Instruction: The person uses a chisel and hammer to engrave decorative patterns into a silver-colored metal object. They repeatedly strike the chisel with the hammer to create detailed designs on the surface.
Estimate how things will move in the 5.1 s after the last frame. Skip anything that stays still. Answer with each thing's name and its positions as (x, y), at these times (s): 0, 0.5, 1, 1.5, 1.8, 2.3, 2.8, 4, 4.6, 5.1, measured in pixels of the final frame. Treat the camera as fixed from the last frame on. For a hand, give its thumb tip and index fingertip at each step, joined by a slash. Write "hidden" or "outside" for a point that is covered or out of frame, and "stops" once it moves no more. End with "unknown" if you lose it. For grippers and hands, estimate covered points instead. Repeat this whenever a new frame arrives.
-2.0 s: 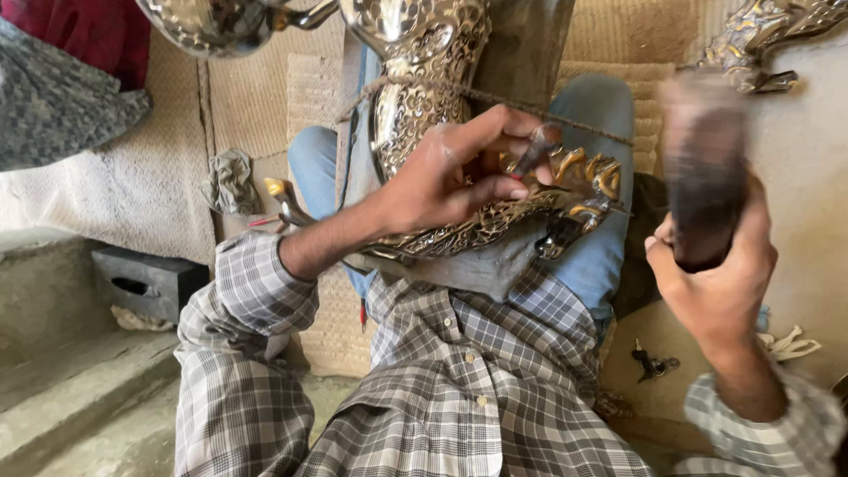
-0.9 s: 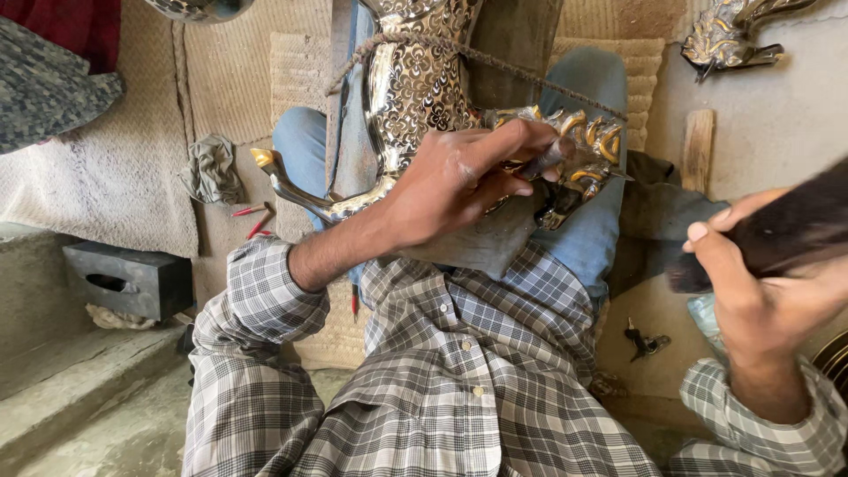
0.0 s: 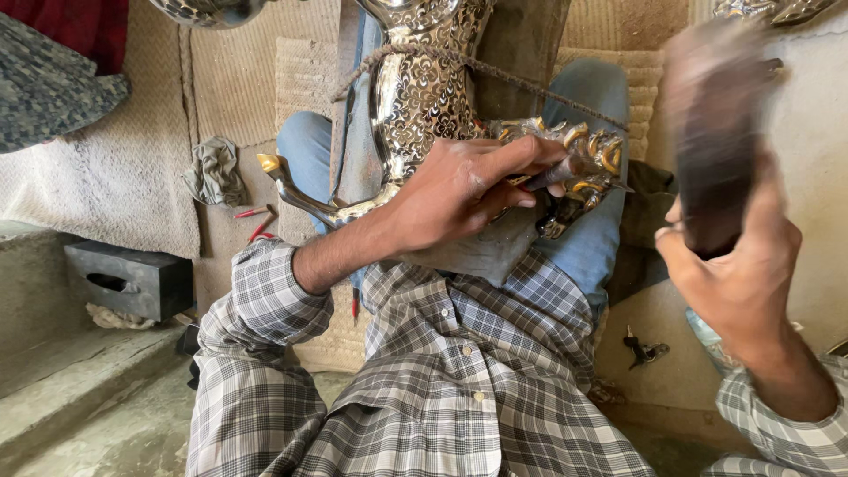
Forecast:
dark wooden mallet block: (716, 139) (641, 169) (711, 148) (789, 155) (636, 172) (705, 183) (757, 195) (655, 185) (687, 188) (710, 194)
small metal chisel: (550, 176) (545, 177) (545, 177) (541, 173) (539, 176) (558, 172) (561, 183) (563, 179) (571, 176) (572, 178)
left hand: (533, 197)/(555, 152) (531, 195)/(557, 147) (528, 195)/(557, 148) (524, 188)/(550, 148) (536, 185)/(555, 156) (545, 200)/(582, 155) (541, 197)/(580, 167) (545, 194)/(578, 164) (548, 200)/(592, 152) (548, 201)/(593, 156)
right hand: (672, 227)/(711, 152) (673, 226)/(731, 147) (685, 225)/(714, 147) (697, 210)/(757, 172) (685, 227)/(715, 168) (621, 245)/(710, 215) (675, 244)/(732, 220) (663, 235)/(729, 188) (661, 240)/(752, 176) (664, 244)/(749, 191)

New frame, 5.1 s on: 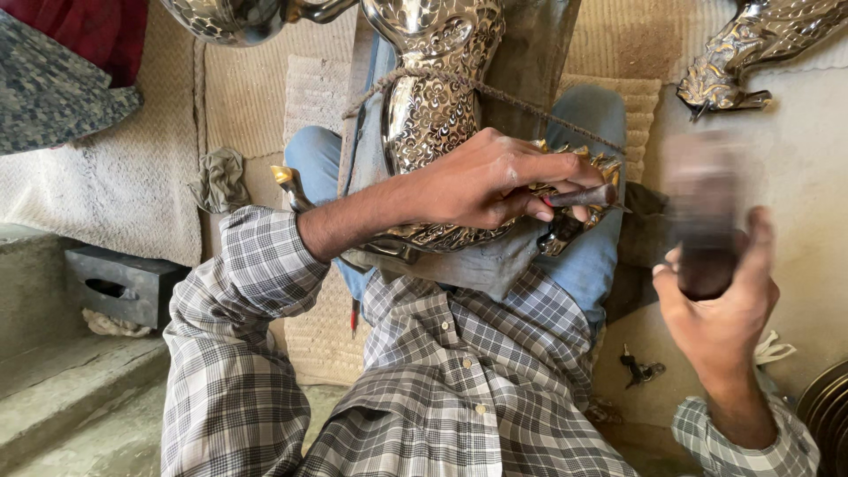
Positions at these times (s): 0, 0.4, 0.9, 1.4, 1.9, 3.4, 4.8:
dark wooden mallet block: (704, 216) (721, 308) (712, 376) (666, 332) (623, 317) (682, 338) (628, 320)
small metal chisel: (576, 197) (570, 206) (566, 264) (562, 272) (560, 274) (575, 266) (568, 275)
left hand: (553, 218)/(597, 177) (544, 221)/(592, 192) (537, 266)/(597, 269) (529, 273)/(591, 283) (526, 277)/(589, 287) (543, 267)/(598, 276) (538, 274)/(593, 287)
right hand: (660, 262)/(740, 214) (612, 282)/(686, 273) (609, 330)/(673, 338) (616, 319)/(651, 327) (616, 315)/(668, 321) (630, 323)/(660, 321) (626, 336)/(658, 341)

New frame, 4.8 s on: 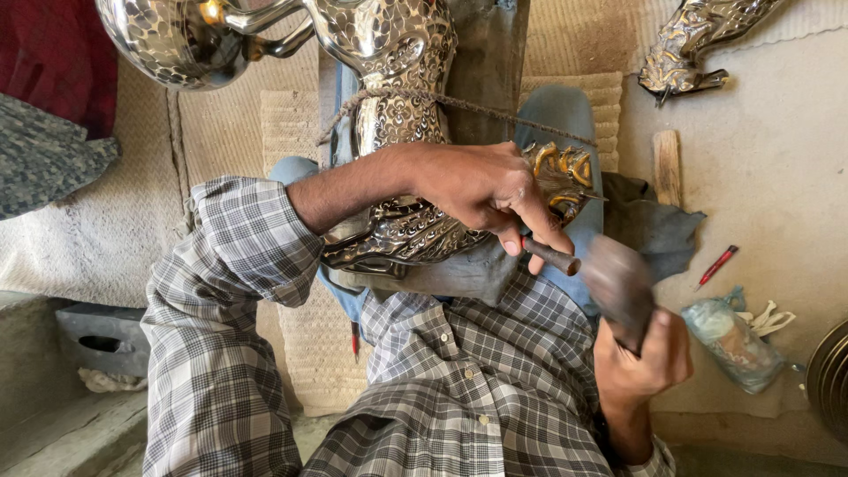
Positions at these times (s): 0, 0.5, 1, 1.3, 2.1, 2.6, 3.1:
dark wooden mallet block: (620, 294) (723, 340) (704, 335) (706, 290) (703, 284) (624, 282) (636, 286)
left hand: (521, 257)/(574, 261) (529, 253)/(581, 244) (532, 254)/(591, 240) (527, 252)/(584, 241) (532, 251)/(590, 244) (530, 254)/(584, 251) (526, 257)/(583, 247)
right hand: (620, 310)/(651, 310) (635, 310)/(733, 323) (625, 306)/(729, 317) (613, 293)/(676, 273) (630, 303)/(676, 280) (632, 297)/(653, 283) (650, 297)/(671, 283)

